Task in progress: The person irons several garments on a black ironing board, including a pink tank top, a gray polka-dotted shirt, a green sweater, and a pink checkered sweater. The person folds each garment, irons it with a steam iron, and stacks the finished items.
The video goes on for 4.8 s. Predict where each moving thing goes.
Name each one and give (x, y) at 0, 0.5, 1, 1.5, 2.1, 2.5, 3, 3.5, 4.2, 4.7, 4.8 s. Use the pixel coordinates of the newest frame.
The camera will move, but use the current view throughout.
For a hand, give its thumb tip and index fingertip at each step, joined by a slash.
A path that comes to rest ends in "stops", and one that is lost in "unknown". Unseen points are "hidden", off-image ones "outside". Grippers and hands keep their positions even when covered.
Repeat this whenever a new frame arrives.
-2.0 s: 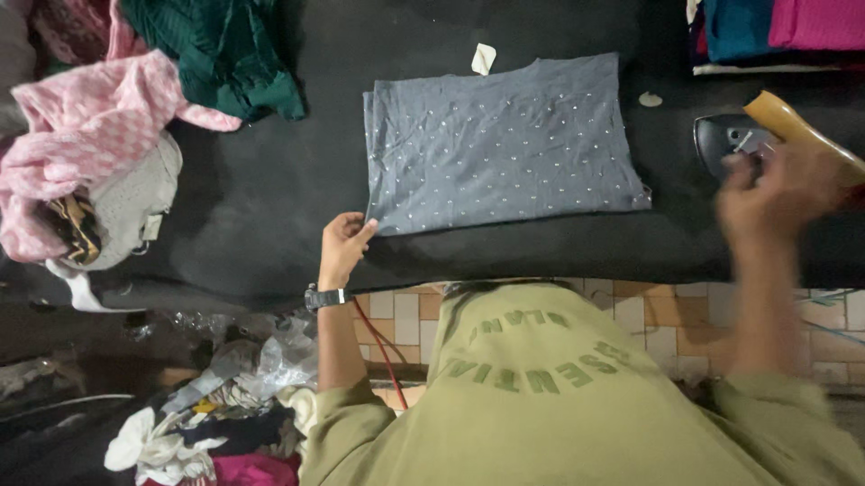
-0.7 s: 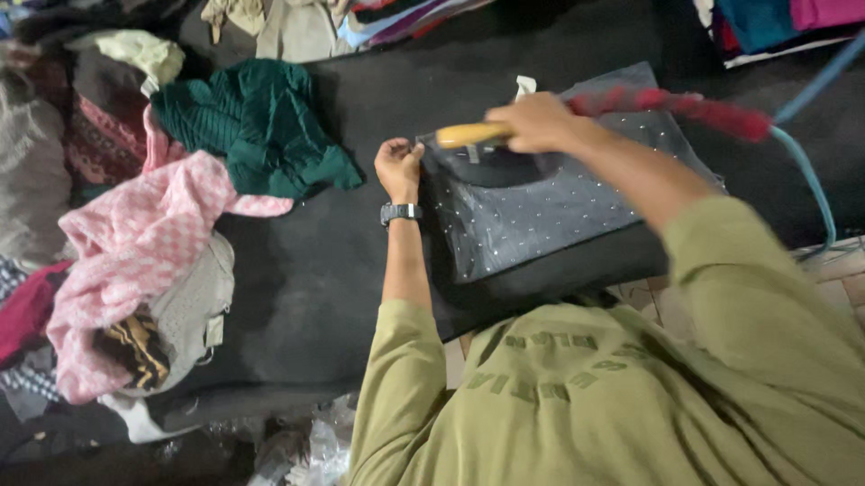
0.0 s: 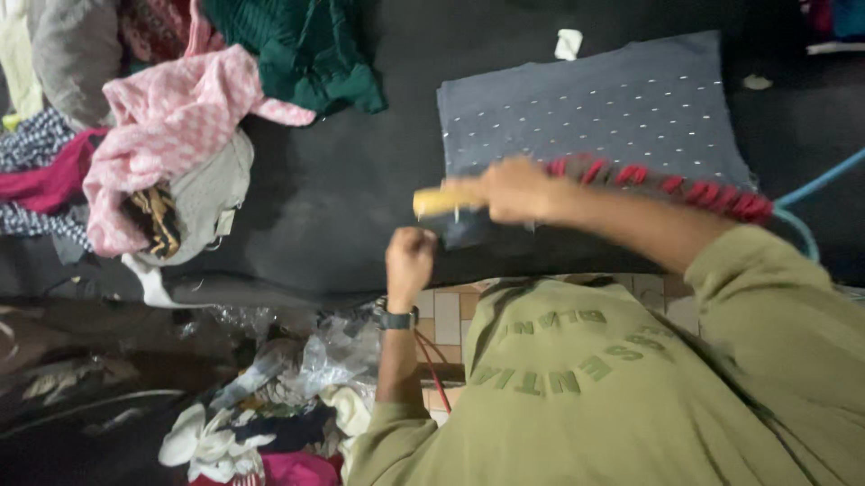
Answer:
gray polka-dotted shirt: (592, 124) (583, 138) (583, 138) (583, 138) (583, 138) (589, 141) (600, 124) (616, 44) (596, 142) (592, 158) (585, 157)
steam iron with wooden handle: (480, 216) (583, 87) (632, 155) (703, 189) (602, 226) (854, 151) outside outside outside (712, 114) (679, 103)
left hand: (427, 235)/(424, 229) (490, 201)/(472, 165) (481, 206)/(461, 171) (479, 207)/(458, 173) (476, 197)/(452, 168) (451, 235)/(440, 237) (456, 149)/(447, 150) (480, 169)/(495, 139) (461, 130)/(445, 119) (476, 76)/(464, 82) (470, 76)/(455, 77)
right hand: (485, 201)/(442, 184) (560, 59)/(561, 25) (638, 148)/(607, 126) (717, 179)/(684, 154) (616, 207)/(597, 185) (852, 145)/outside (473, 114)/(464, 106) outside outside (723, 104)/(747, 74) (688, 85)/(707, 58)

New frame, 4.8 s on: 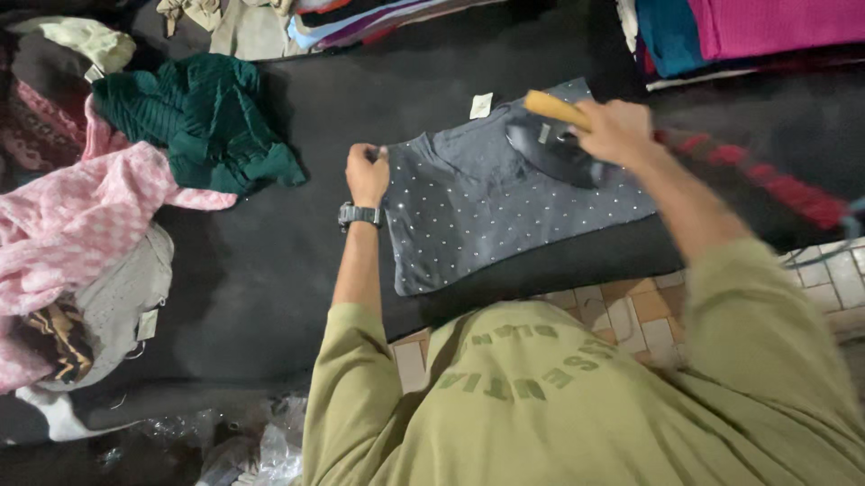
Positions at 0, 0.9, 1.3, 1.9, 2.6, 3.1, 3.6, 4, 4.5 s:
gray polka-dotted shirt: (503, 196) (498, 186) (494, 188) (507, 207) (519, 184) (514, 178) (514, 178) (514, 178) (506, 175)
steam iron with wooden handle: (565, 142) (631, 220) (576, 172) (488, 180) (388, 177) (461, 261) (519, 263) (656, 164) (511, 226)
left hand: (385, 140)/(372, 142) (409, 288)/(393, 284) (399, 283)/(392, 283) (399, 291)/(390, 286) (398, 312)/(391, 314) (386, 241)/(376, 224) (434, 269)/(409, 235) (403, 275)/(383, 259) (396, 303)/(392, 313)
right hand: (571, 125)/(579, 102) (663, 224)/(638, 206) (584, 159)/(592, 141) (504, 167)/(491, 152) (386, 164)/(383, 151) (475, 249)/(461, 241) (534, 256)/(519, 246) (669, 166)/(682, 146) (525, 214)/(505, 198)

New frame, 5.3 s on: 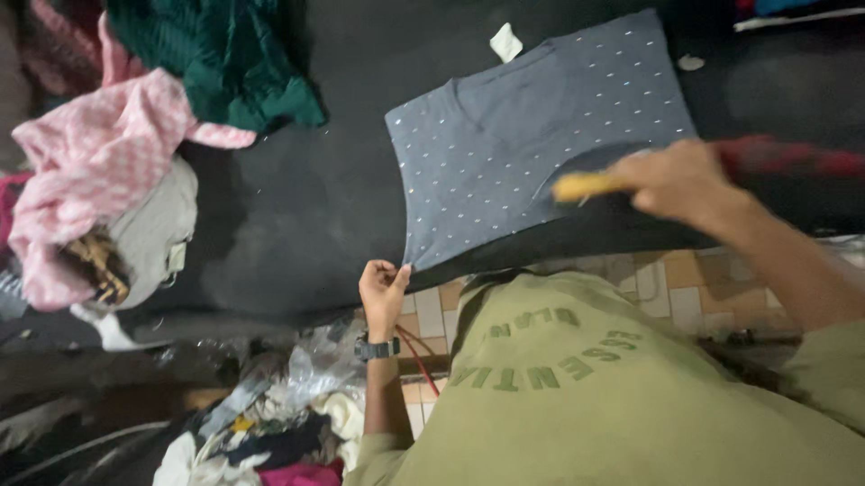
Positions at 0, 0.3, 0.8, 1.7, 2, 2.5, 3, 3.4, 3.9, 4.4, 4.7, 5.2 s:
gray polka-dotted shirt: (534, 138) (547, 141) (536, 145) outside outside outside outside outside outside stops
steam iron with wooden handle: (608, 186) (803, 122) (844, 112) stops
green ribbed sweater: (223, 61) (223, 61) (223, 61) (223, 61) (223, 61) (223, 61) (223, 61) (223, 61) (223, 61) (223, 61) (231, 48) (457, 121)
left hand: (407, 265)/(394, 268) (417, 236)/(394, 229) (435, 208)/(431, 222) outside outside outside outside outside outside (312, 125)/(275, 120) (314, 92)/(311, 88) (497, 158)/(491, 143)
right hand: (647, 194)/(631, 175) (799, 117)/(854, 84) (661, 145)/(683, 147) outside outside outside outside outside (676, 159)/(670, 126) (566, 211)/(564, 189) (575, 202)/(580, 180) (613, 261)/(607, 241)

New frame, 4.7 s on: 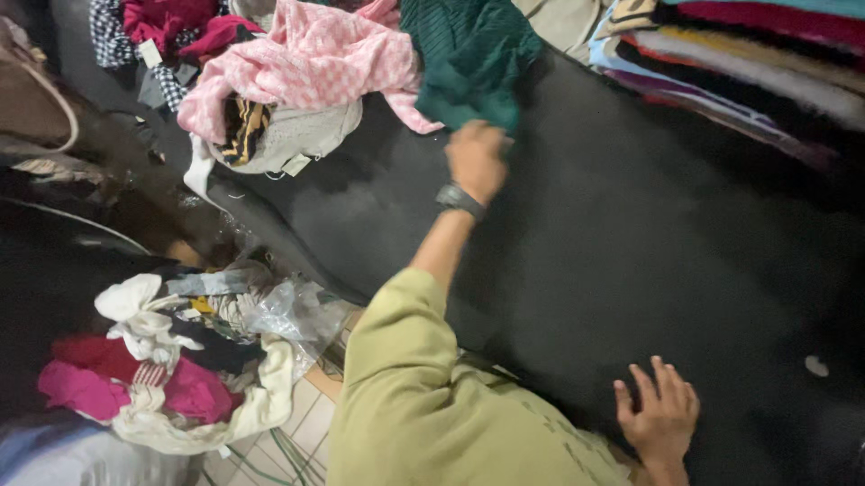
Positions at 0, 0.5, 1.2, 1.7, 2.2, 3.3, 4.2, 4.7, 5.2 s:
green ribbed sweater: (470, 61) (594, 253) (605, 370) (635, 467) (638, 338) (612, 328) (604, 319) (622, 313) (618, 320)
left hand: (503, 140)/(503, 136) (603, 307)/(608, 292) (569, 372)/(559, 363) (441, 219)/(430, 207) (481, 126)/(479, 76) (452, 341)/(443, 329) (490, 171)/(480, 159) (609, 174)/(602, 173) (607, 184)/(603, 170)
right hand: (622, 381)/(639, 367) (614, 454)/(623, 434) (587, 424)/(589, 414) outside outside (629, 477)/outside (765, 352)/(772, 360) (836, 277)/(831, 268) (792, 296)/(806, 296)

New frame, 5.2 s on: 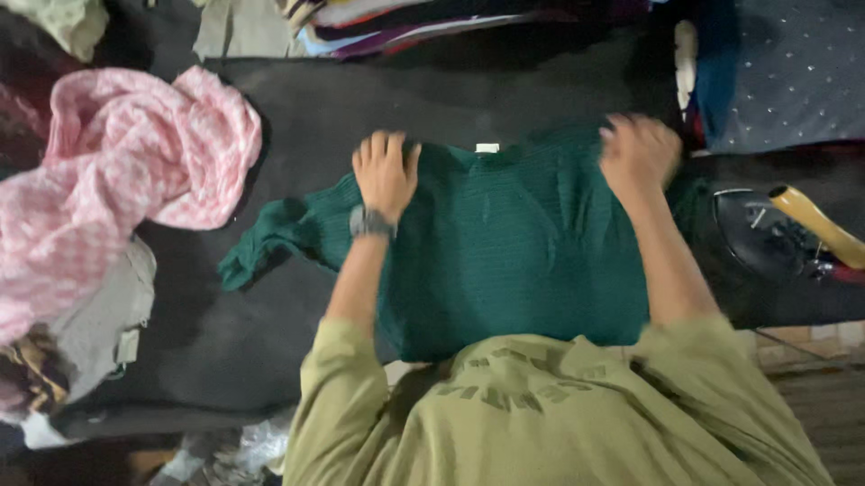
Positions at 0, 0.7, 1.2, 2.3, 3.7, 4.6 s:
green ribbed sweater: (511, 243) (534, 254) (493, 242) (495, 237) (505, 244) (510, 242)
left hand: (416, 146)/(403, 137) (537, 179)/(519, 132) (454, 253)/(447, 241) (445, 172)/(417, 145) (454, 191)/(455, 182) (375, 180)/(359, 152)
right hand: (609, 132)/(617, 125) outside (612, 195)/(595, 184) (576, 116)/(583, 107) (560, 182)/(558, 132) (551, 196)/(518, 193)

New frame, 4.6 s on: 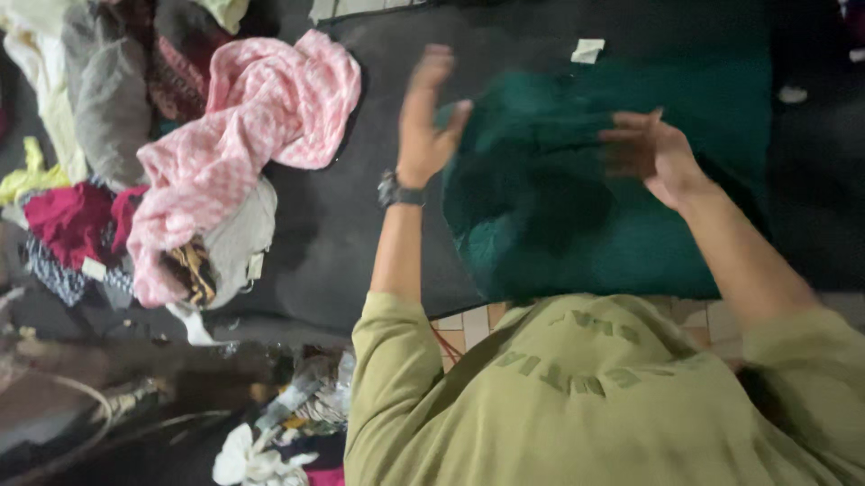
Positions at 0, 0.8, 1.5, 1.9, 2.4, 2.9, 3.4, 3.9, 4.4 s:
green ribbed sweater: (601, 182) (612, 195) (605, 181) (598, 205) (599, 187) (603, 177) (610, 161) (590, 143) (590, 146)
left hand: (458, 107)/(443, 74) (467, 127)/(457, 109) (493, 285)/(460, 279) (500, 327)/(491, 318) (481, 278)/(482, 260) (520, 244)/(507, 246) (461, 215)/(457, 205) (476, 176)/(451, 185) (458, 218)/(449, 224)
right hand: (650, 119)/(612, 125) (618, 107)/(641, 88) (746, 275)/(765, 276) (733, 304)/(741, 315) (765, 251)/(760, 239) (721, 231)/(749, 225) (831, 197)/(856, 188) (728, 151)/(755, 138) (746, 182)/(771, 170)

